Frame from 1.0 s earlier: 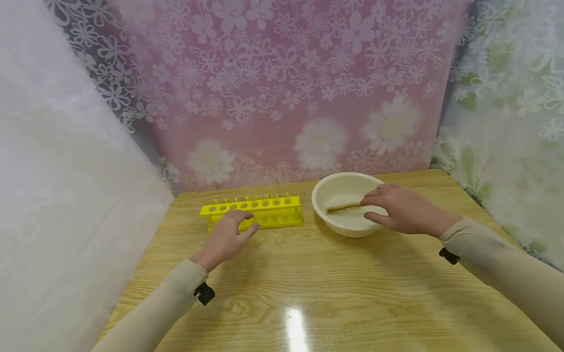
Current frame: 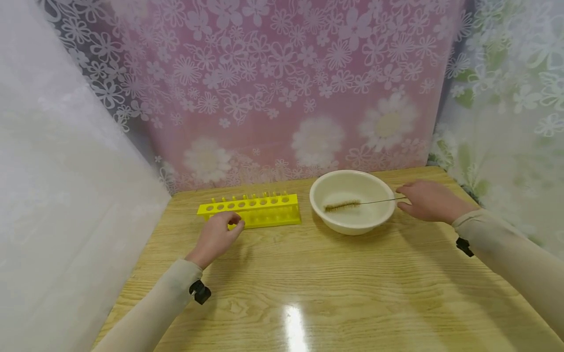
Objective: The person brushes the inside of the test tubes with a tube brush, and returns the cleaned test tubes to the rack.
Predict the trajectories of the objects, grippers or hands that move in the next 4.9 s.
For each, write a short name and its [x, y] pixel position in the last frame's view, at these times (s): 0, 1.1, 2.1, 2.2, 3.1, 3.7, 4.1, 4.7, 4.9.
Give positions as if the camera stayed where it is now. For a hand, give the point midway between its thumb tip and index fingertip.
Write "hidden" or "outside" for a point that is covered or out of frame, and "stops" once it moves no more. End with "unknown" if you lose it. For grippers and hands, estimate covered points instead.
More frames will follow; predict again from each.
wire-handled tube brush: [366, 202] [365, 203] [363, 198] [363, 197] [367, 191] stops
clear glass test tube: [243, 190] [243, 190] [243, 190] [243, 190] [243, 190] [243, 188] [241, 184] [230, 176] [234, 178]
left hand: [252, 222] [257, 232] [253, 220] [253, 217] [254, 189] [259, 186] [255, 183] [246, 169] [250, 171]
right hand: [401, 200] [400, 203] [405, 195] [406, 195] [413, 189] stops

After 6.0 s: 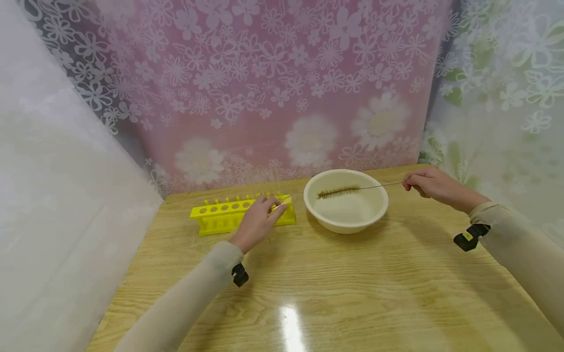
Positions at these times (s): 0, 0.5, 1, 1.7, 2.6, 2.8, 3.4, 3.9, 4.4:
wire-handled tube brush: [362, 188] [362, 188] [360, 189] [361, 191] [358, 191] [355, 191] [336, 200] [325, 205] [309, 212]
clear glass test tube: [265, 210] [275, 212] [279, 214] [281, 215] [282, 216] [280, 216] [283, 216] [284, 218] [290, 219]
left hand: [292, 208] [303, 212] [310, 210] [312, 211] [312, 210] [311, 211] [314, 211] [315, 212] [320, 215]
right hand: [411, 182] [412, 181] [411, 181] [410, 183] [406, 183] [402, 182] [381, 191] [370, 195] [354, 203]

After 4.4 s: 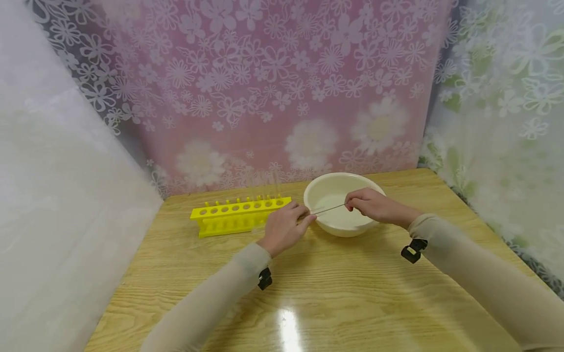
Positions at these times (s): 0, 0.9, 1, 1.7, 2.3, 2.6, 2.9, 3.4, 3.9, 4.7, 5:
wire-handled tube brush: [309, 214] [296, 220] stops
right hand: [354, 206] [338, 212] [339, 212] [343, 216] [345, 215] [342, 216] [344, 213] [345, 219] [345, 218] [346, 222] [347, 223]

